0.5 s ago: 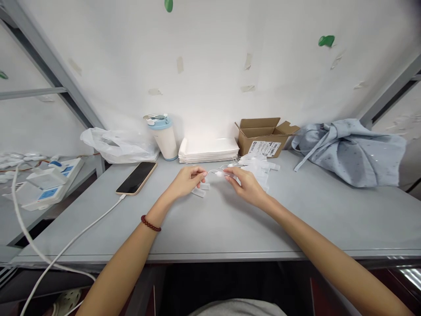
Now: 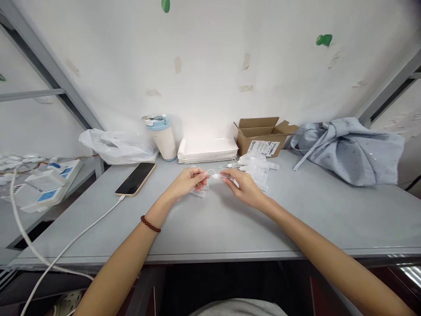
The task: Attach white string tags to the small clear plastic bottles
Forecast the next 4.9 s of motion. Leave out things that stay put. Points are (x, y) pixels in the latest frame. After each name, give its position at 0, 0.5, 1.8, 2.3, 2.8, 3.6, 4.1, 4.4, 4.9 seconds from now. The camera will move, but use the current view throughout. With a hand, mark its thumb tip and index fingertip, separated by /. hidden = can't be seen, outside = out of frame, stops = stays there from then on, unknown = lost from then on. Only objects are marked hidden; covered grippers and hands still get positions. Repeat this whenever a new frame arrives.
small clear bottle with white cap and string: (221, 177) (221, 177) (220, 180) (220, 175) (220, 178) (199, 178) (197, 175) (197, 175) hidden
small clear bottle with white cap and string: hidden hidden hidden hidden hidden (232, 179) (233, 178) (233, 177) (221, 177)
left hand: (210, 173)/(208, 181) (211, 174)/(207, 181) (213, 175)/(209, 184) (209, 167)/(209, 174) (213, 175)/(208, 182) (192, 173)/(187, 178) (188, 179)/(183, 186) (187, 174)/(183, 182) (204, 175)/(201, 183)
right hand: (224, 179)/(219, 175) (224, 179)/(219, 176) (222, 183)/(217, 181) (222, 178)/(220, 179) (224, 181)/(219, 180) (226, 182)/(224, 172) (231, 183)/(231, 178) (233, 179)/(230, 179) (223, 181)/(217, 178)

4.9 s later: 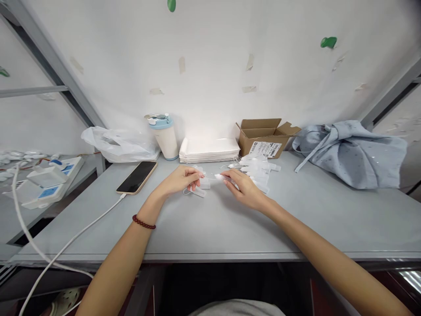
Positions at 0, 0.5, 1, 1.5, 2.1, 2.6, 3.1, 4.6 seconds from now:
left hand: (206, 175)/(203, 183) (209, 180)/(206, 187) (210, 182)/(210, 187) (209, 181)/(209, 187) (212, 181)/(208, 188) (216, 184)/(213, 189) (212, 177)/(212, 182) (213, 179)/(209, 185)

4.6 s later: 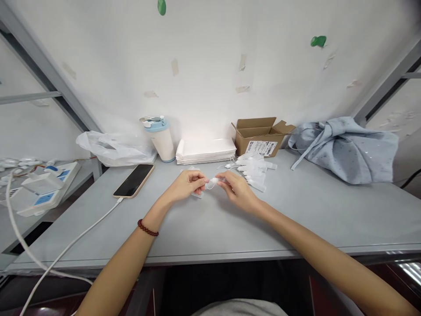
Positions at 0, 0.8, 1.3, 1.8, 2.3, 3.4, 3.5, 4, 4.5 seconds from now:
small clear bottle with white cap and string: (218, 180) (200, 179) (195, 178) (195, 178) (195, 178) hidden hidden hidden hidden
small clear bottle with white cap and string: (232, 165) hidden hidden (233, 164) (233, 167) (222, 177) (221, 179) (219, 180) (220, 182)
left hand: (210, 179)/(206, 186) (191, 177)/(186, 183) (189, 184)/(181, 192) (189, 179)/(184, 188) (192, 178)/(186, 187) (203, 172)/(204, 180) (204, 174)/(205, 181) (209, 180)/(209, 186) (211, 181)/(209, 190)
right hand: (219, 181)/(215, 180) (221, 181)/(217, 175) (228, 176)/(222, 168) (232, 174)/(226, 170) (241, 171)/(231, 164) (221, 179)/(216, 175) (220, 181)/(215, 177) (219, 183)/(214, 179) (219, 184)/(215, 182)

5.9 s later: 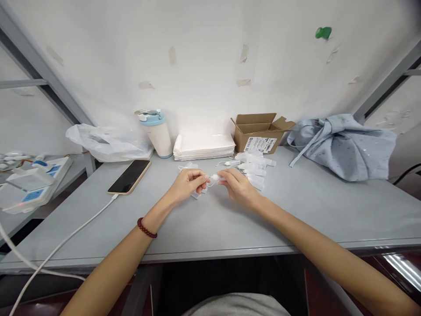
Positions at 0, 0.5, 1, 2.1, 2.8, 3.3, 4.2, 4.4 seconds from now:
small clear bottle with white cap and string: (219, 178) (219, 179) (217, 176) (193, 170) (194, 173) hidden hidden hidden
small clear bottle with white cap and string: hidden hidden hidden (242, 157) (238, 158) (223, 166) (220, 170) (219, 172)
left hand: (210, 176)/(208, 186) (210, 176)/(208, 186) (208, 174)/(203, 183) (188, 175)/(181, 183) (190, 168)/(186, 175) (205, 174)/(206, 176) (210, 179)/(208, 185) (211, 180)/(209, 186)
right hand: (222, 180)/(215, 177) (222, 180)/(215, 178) (218, 181)/(212, 176) (242, 162)/(239, 156) (243, 157)/(236, 154) (231, 162)/(227, 162) (227, 165)/(224, 165) (227, 166)/(223, 168)

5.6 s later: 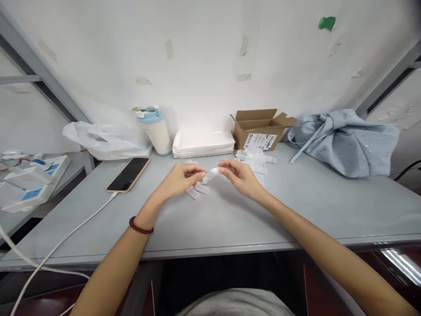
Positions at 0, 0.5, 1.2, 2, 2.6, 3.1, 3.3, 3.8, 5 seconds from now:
small clear bottle with white cap and string: (218, 170) (218, 177) (210, 169) (186, 159) stops
small clear bottle with white cap and string: (232, 161) (232, 161) (232, 161) (232, 161) (232, 162) (232, 165) (231, 164) (221, 165) (217, 167)
left hand: (207, 175)/(208, 177) (208, 178)/(206, 184) (197, 169)/(196, 175) (175, 161)/(177, 163) (177, 165)/(178, 168) (173, 161)/(173, 166) (174, 158)/(175, 162) (201, 169)/(203, 167) (204, 171)/(205, 176)
right hand: (220, 168)/(216, 168) (217, 176)/(215, 178) (216, 173)/(213, 170) (241, 164)/(238, 159) (238, 165)/(232, 161) (236, 167)/(233, 164) (236, 166)/(231, 162) (225, 169)/(219, 165) (222, 171)/(216, 168)

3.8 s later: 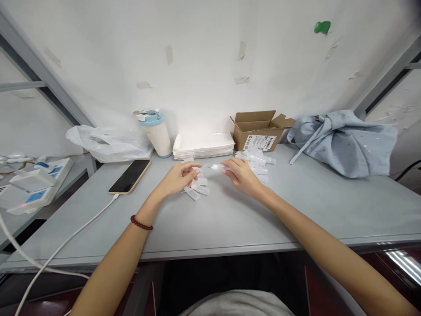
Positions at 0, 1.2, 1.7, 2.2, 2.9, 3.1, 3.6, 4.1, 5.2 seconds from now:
left hand: (201, 171)/(203, 169) (204, 172)/(205, 178) (205, 172)/(205, 178) (205, 172)/(205, 177) (205, 172)/(205, 178) (206, 173)/(206, 179) (207, 177)/(206, 184) (207, 172)/(206, 181) (208, 173)/(206, 180)

